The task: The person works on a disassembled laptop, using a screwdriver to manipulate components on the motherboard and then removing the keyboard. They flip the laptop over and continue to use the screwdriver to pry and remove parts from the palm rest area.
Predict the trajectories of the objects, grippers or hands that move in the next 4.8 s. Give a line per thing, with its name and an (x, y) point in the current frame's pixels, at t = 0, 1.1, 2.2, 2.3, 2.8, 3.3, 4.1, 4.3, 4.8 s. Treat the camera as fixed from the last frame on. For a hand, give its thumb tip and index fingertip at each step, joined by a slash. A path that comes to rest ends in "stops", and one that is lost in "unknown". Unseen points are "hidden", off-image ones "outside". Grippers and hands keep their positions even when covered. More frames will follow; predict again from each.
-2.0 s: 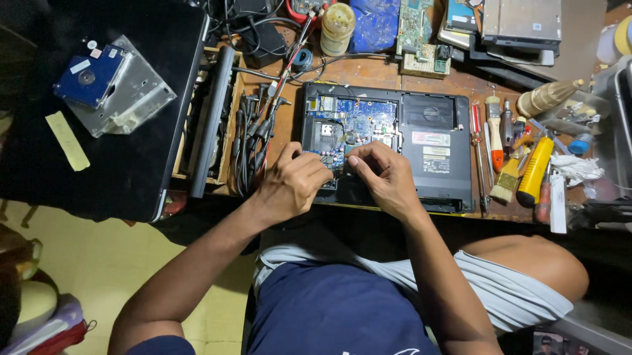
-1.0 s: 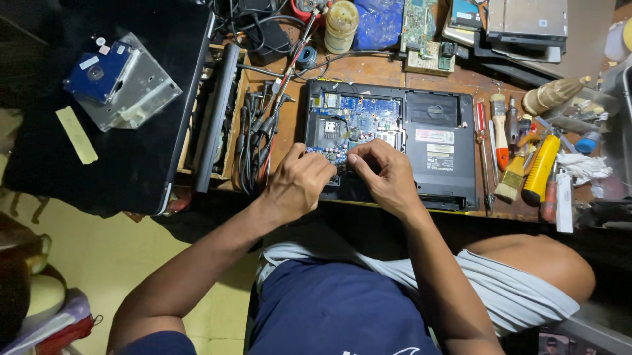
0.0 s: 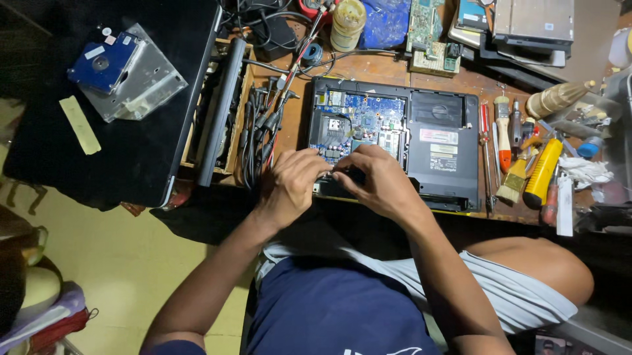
black laptop base with keyboard: (393, 144) (393, 144) (393, 144) (393, 144) (393, 144) (391, 146) (403, 127) stops
left hand: (321, 169)/(330, 170) (297, 157)/(315, 152) (297, 158)/(316, 151) (297, 158)/(315, 151) (285, 158)/(297, 146) (310, 145)/(304, 127) (312, 135)/(305, 108) (308, 126)/(298, 108) (315, 125)/(314, 113)
right hand: (336, 174)/(339, 168) (332, 172)/(330, 174) (330, 171)/(336, 176) (326, 169)/(332, 175) (331, 199)/(325, 184) (465, 164)/(477, 158) (488, 154)/(498, 143) (498, 147)/(507, 136) (496, 153)/(502, 135)

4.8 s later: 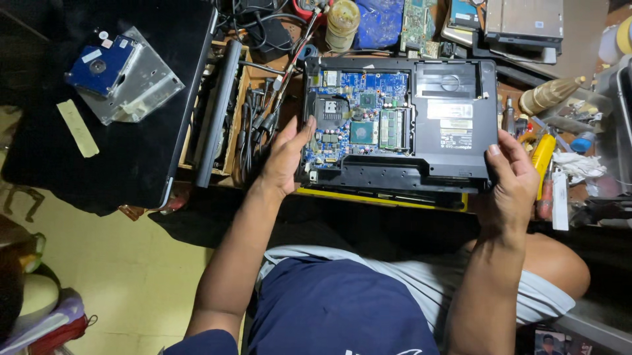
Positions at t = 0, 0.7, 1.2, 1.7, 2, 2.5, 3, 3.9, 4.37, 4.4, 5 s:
black laptop base with keyboard: (399, 124) (396, 121) (396, 126) (396, 124) (402, 129) (420, 123) (416, 130) (415, 134) (419, 129) (421, 129) (430, 127)
left hand: (313, 124)/(311, 112) (321, 125)/(300, 110) (317, 132)/(307, 114) (315, 125)/(314, 109) (316, 130)/(324, 113) (296, 133)/(307, 123) (320, 174)/(314, 146) (313, 182)/(322, 171) (310, 176)/(313, 176) (311, 176)/(313, 176) (329, 166)/(317, 169)
right hand: (491, 147)/(496, 130) (363, 179)/(370, 167) (319, 187)/(319, 174) (350, 156)/(355, 137) (483, 128)/(507, 119) (501, 147)/(495, 135) (496, 157)/(491, 147) (495, 159)/(481, 149) (499, 158)/(491, 149) (500, 158)/(492, 148) (504, 161)/(498, 154)

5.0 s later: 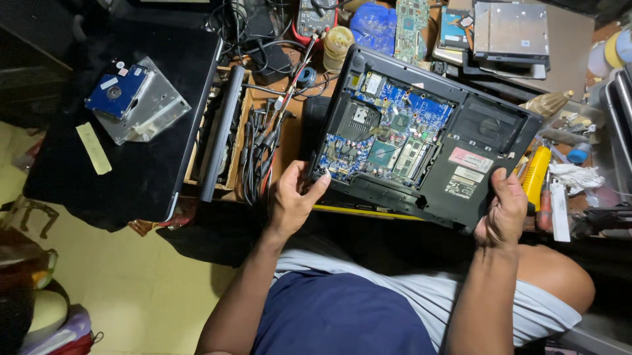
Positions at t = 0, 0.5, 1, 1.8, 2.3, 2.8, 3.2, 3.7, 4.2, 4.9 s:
black laptop base with keyboard: (424, 139) (421, 142) (428, 139) (420, 138) (443, 121) (480, 98) (464, 103) (464, 108) (443, 179) (384, 155)
left hand: (328, 178)/(317, 181) (329, 180)/(327, 175) (318, 184)/(323, 180) (314, 192)/(325, 171) (280, 157)/(294, 176) (258, 143)/(268, 155) (234, 142)/(250, 155) (275, 143)/(241, 128) (280, 96)/(338, 124) (313, 111)/(310, 94)
right hand: (499, 171)/(494, 164) (499, 172)/(490, 164) (506, 173)/(495, 160) (500, 170)/(490, 157) (527, 165)/(511, 147) (564, 156)/(541, 133) (554, 156)/(536, 135) (557, 161)/(550, 141) (555, 202)/(566, 181) (473, 198)/(478, 150)

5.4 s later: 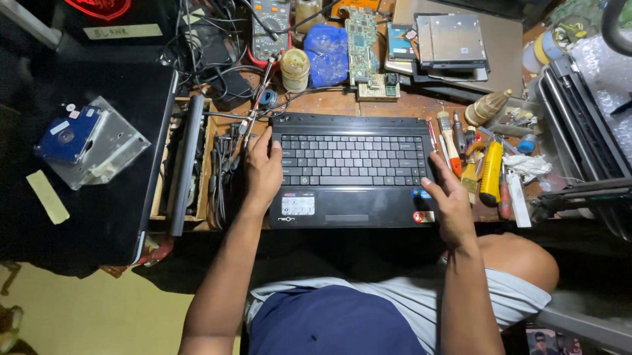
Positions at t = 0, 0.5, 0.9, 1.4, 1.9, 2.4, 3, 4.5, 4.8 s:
black laptop base with keyboard: (353, 171) (353, 172) (360, 139) (350, 162) stops
bundle of black and red cables: (226, 173) (226, 173) (226, 173) (226, 173) (226, 173) (226, 173) (226, 173) (217, 175) (207, 181)
left hand: (274, 144)/(269, 129) (277, 151)/(271, 134) (272, 120)/(263, 96) (279, 142)/(271, 122) (292, 152)/(285, 135) (347, 211)/(347, 199) (351, 232)/(347, 226) (243, 172)/(225, 151) (211, 195)/(198, 171)
right hand: (425, 181)/(434, 152) (429, 177)/(435, 152) (455, 146)/(455, 121) (420, 168)/(428, 146) (365, 229)/(365, 224) (372, 223)/(370, 220) (382, 237)/(380, 232) (252, 172)/(244, 162) (264, 171)/(255, 164)

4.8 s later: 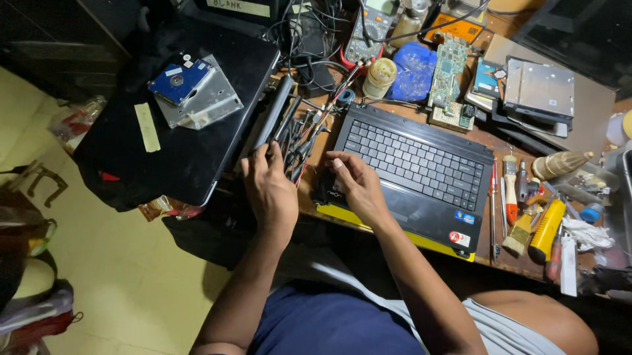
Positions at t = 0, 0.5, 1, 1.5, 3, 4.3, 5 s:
thin metal pry tool: (504, 207) (504, 207) (504, 207) (504, 207) (510, 202) (536, 231) (530, 232)
bundle of black and red cables: (292, 153) (295, 150) (302, 140) (300, 143) (295, 160) stops
left hand: (279, 169)/(276, 144) (276, 164)/(272, 143) (290, 143)/(287, 125) (315, 141)/(326, 130) (394, 169)/(381, 143) (479, 205)/(486, 178) (490, 257)/(522, 241)
right hand: (336, 161)/(327, 152) (337, 162)/(327, 157) (333, 159)/(324, 157) (417, 167)/(406, 158) (507, 222)/(513, 219) (528, 253)/(533, 252) (519, 241)/(521, 241)

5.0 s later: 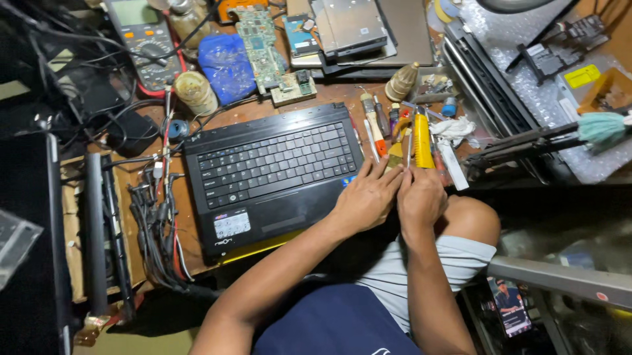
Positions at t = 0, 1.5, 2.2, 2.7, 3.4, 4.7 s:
thin metal pry tool: (409, 158) (374, 121) (340, 166) (343, 165) (357, 158) (358, 151)
left hand: (387, 203)/(402, 175) (325, 167)/(313, 140) (325, 166)/(314, 134) (332, 162)/(326, 129) stops
right hand: (405, 171)/(408, 169) (348, 128)/(348, 123) (323, 146)/(322, 137) (331, 145)/(328, 137) (341, 139)/(334, 134) (341, 134)/(331, 135)

